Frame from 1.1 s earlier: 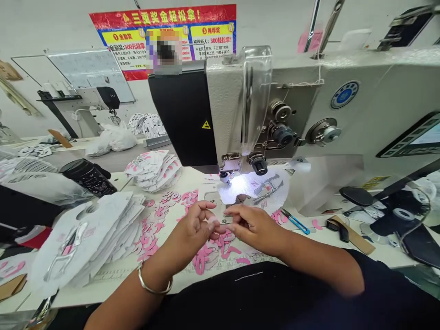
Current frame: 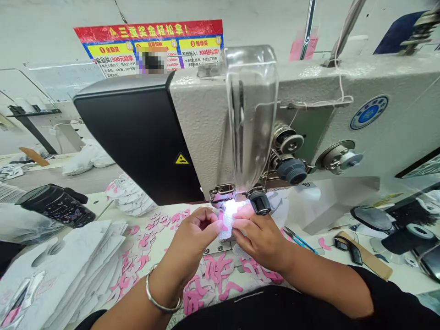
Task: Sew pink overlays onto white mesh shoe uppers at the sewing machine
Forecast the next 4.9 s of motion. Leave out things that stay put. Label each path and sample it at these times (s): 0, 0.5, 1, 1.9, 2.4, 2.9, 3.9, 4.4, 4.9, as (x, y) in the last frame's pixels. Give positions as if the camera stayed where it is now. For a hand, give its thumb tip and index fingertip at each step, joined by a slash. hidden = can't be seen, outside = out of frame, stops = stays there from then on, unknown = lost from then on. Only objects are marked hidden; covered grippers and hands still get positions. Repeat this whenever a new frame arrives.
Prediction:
white mesh shoe upper: (242, 213) (241, 213) (242, 215) (241, 214) (239, 214) (237, 213) (235, 220) stops
curved pink overlay: (222, 221) (224, 220) (224, 220) (224, 221) (225, 219) (226, 214) (226, 214) stops
left hand: (222, 222)/(216, 225) (223, 223)/(218, 229) (225, 224)/(219, 231) (226, 224)/(218, 226) (228, 218)/(217, 221) (230, 216)/(217, 217) (230, 213)/(222, 208) (230, 214)/(222, 206) (225, 212)/(223, 214)
right hand: (237, 230)/(232, 226) (237, 229)/(233, 228) (238, 229)/(236, 228) (240, 231)/(229, 235) (241, 228)/(231, 233) (240, 224)/(229, 226) (239, 222)/(231, 222) (237, 220)/(232, 218) (238, 221)/(226, 216)

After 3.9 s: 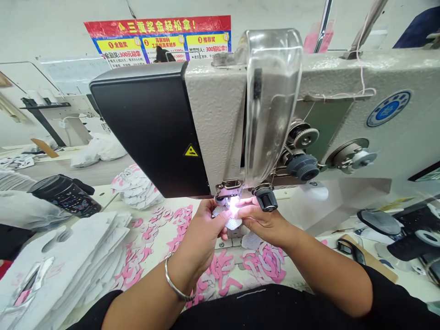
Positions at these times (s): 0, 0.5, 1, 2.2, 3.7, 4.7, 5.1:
white mesh shoe upper: (237, 217) (236, 216) (238, 216) (240, 226) (240, 210) (256, 210) (256, 210)
curved pink overlay: hidden hidden hidden hidden hidden (223, 258) (232, 258)
left hand: (233, 209)/(226, 205) (233, 210)/(225, 202) (228, 208)/(226, 210) (226, 199)/(222, 206) (223, 208)/(218, 214) (228, 251)/(224, 255) (235, 260)/(235, 262)
right hand: (242, 219)/(234, 219) (240, 217)/(234, 215) (241, 218)/(229, 213) (240, 225)/(230, 213) (253, 232)/(243, 225) (244, 248)/(244, 250) (238, 261)/(240, 268)

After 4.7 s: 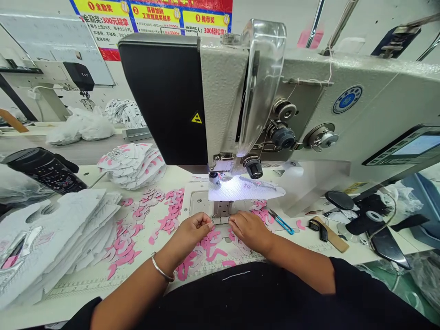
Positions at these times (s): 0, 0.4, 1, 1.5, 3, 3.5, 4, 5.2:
white mesh shoe upper: (244, 190) (244, 190) (233, 191) (232, 195) (231, 195) (231, 194) (229, 192) (227, 190)
curved pink overlay: (212, 229) (220, 225) (218, 192) (219, 194) (216, 192) (217, 190) (219, 189) (219, 187)
left hand: (217, 223)/(213, 227) (223, 227)/(223, 230) (219, 187)/(214, 190) (219, 188)/(212, 191) (220, 189)/(213, 191) (220, 187)/(213, 187) stops
right hand: (230, 223)/(231, 226) (226, 226)/(227, 232) (234, 202)/(228, 192) (235, 203)/(228, 195) (237, 204)/(223, 198) (240, 201)/(225, 195) (239, 198)/(227, 194) (239, 193)/(227, 190)

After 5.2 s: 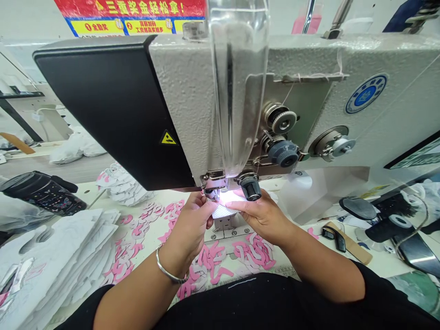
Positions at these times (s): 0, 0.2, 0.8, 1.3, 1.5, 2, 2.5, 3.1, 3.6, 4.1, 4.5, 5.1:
white mesh shoe upper: (227, 204) (227, 201) (230, 200) (235, 207) (235, 208) (235, 208) (232, 203) (229, 199) (225, 216) (232, 226) (228, 215) (226, 218)
curved pink overlay: (217, 203) (217, 201) (219, 206) (220, 204) (219, 202) (218, 201) (216, 196) (213, 208) (210, 218) (206, 243) (215, 253) (211, 249)
left hand: (219, 202)/(211, 200) (217, 200)/(209, 200) (220, 218)/(225, 209) (217, 219)/(226, 209) (216, 219)/(225, 208) (214, 217)/(223, 206) (216, 213)/(216, 203) (206, 199)/(210, 196) (194, 222)/(199, 216) (210, 190)/(206, 190) (199, 212)/(193, 198) (147, 223)/(147, 223)
right hand: (240, 209)/(226, 206) (239, 209)/(225, 205) (241, 223)/(226, 210) (237, 227)/(231, 202) (236, 226)/(230, 204) (234, 226)/(229, 205) (228, 217)/(229, 194) (235, 211)/(225, 190) (244, 228)/(221, 214) (240, 256)/(222, 236) (233, 217)/(224, 207) (237, 216)/(227, 211)

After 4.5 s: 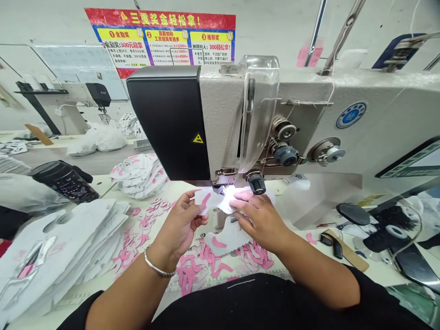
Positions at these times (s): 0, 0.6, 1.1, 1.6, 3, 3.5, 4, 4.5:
curved pink overlay: (219, 243) (215, 240) (212, 240) (221, 243) (218, 233) (218, 238) stops
curved pink overlay: hidden hidden hidden (174, 210) (223, 205) (223, 207) stops
left hand: (207, 205)/(201, 193) (154, 215)/(155, 215) (160, 215)/(161, 218) (177, 216)/(174, 210) (222, 202)/(217, 202) (221, 204)/(216, 206) stops
right hand: (237, 212)/(229, 203) (240, 213)/(232, 206) (240, 214)/(232, 207) (236, 226)/(229, 220) (239, 213)/(232, 210) stops

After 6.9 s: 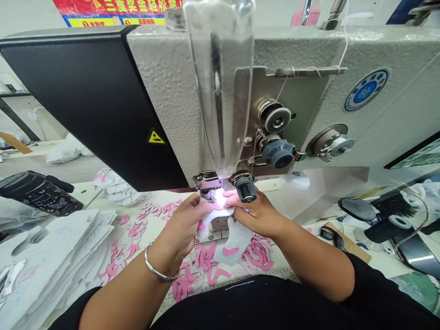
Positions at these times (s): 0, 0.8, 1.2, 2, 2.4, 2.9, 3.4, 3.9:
white mesh shoe upper: (235, 222) (234, 220) (225, 214) (230, 226) (222, 229) (220, 229) (217, 231) (216, 220)
curved pink overlay: (230, 251) (231, 247) (215, 239) hidden hidden hidden hidden hidden
curved pink overlay: (217, 201) (216, 198) (216, 197) (215, 202) (215, 202) (215, 198) (214, 199) (197, 233)
left hand: (218, 204)/(212, 205) (216, 201)/(211, 201) (211, 198)/(209, 196) (210, 216)/(217, 206) (208, 213)/(215, 206) (202, 216)/(204, 204) (198, 216)/(203, 208) (208, 211)/(204, 220)
right hand: (237, 207)/(224, 209) (236, 206)/(224, 201) (233, 210)/(222, 205) (232, 218)/(217, 207) (227, 218)/(216, 205) (225, 218)/(218, 208) (227, 215)/(219, 206) (233, 210)/(226, 204)

